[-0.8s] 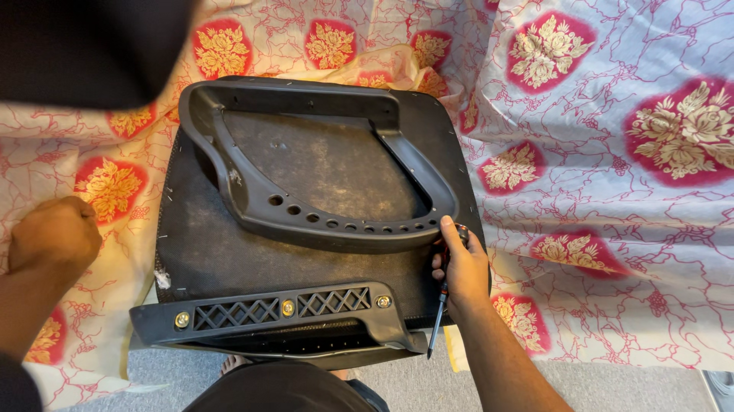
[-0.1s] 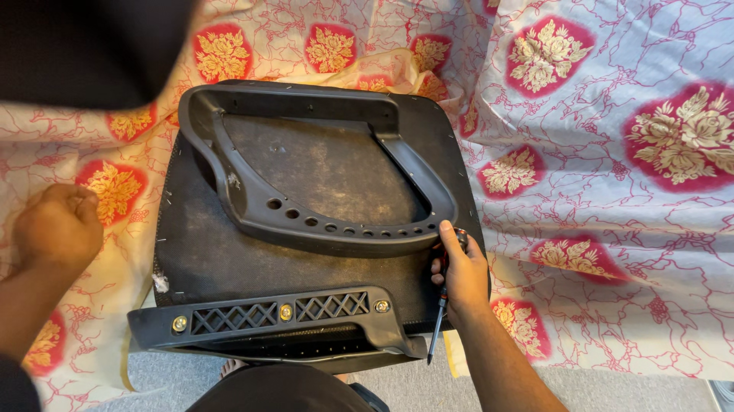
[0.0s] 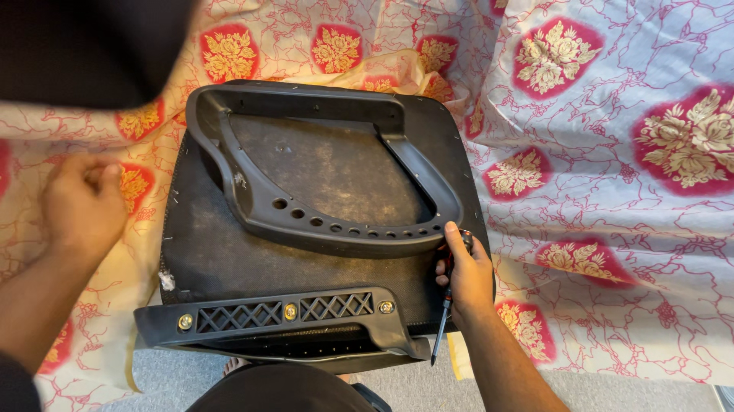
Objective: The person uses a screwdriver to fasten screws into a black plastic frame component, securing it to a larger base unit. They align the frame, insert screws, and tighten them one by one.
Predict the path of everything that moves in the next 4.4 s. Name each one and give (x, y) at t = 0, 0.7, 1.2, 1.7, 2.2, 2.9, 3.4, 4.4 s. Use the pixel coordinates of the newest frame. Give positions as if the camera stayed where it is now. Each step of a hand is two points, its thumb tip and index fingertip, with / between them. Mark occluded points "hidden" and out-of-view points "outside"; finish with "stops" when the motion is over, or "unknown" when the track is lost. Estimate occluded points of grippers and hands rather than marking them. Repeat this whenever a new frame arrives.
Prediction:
left hand: (120, 170)/(115, 172) (365, 228)/(362, 230) stops

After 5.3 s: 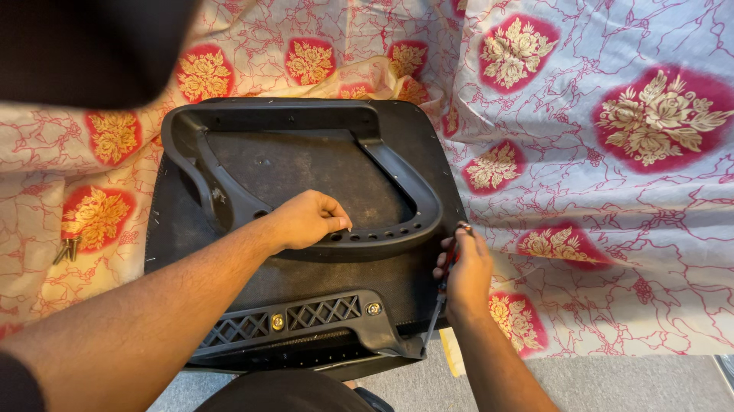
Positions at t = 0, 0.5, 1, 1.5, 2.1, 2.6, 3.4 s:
screwdriver with red and black handle: (444, 287) (397, 162) (369, 171) (374, 173) (369, 171) stops
left hand: (346, 223)/(347, 226) (354, 257)/(348, 221) (358, 258)/(347, 221) stops
right hand: (464, 226)/(458, 220) (403, 127)/(432, 83) (370, 138)/(392, 98) (376, 137)/(399, 100) (371, 143)/(381, 95) (355, 148)/(373, 99) (361, 140)/(370, 89)

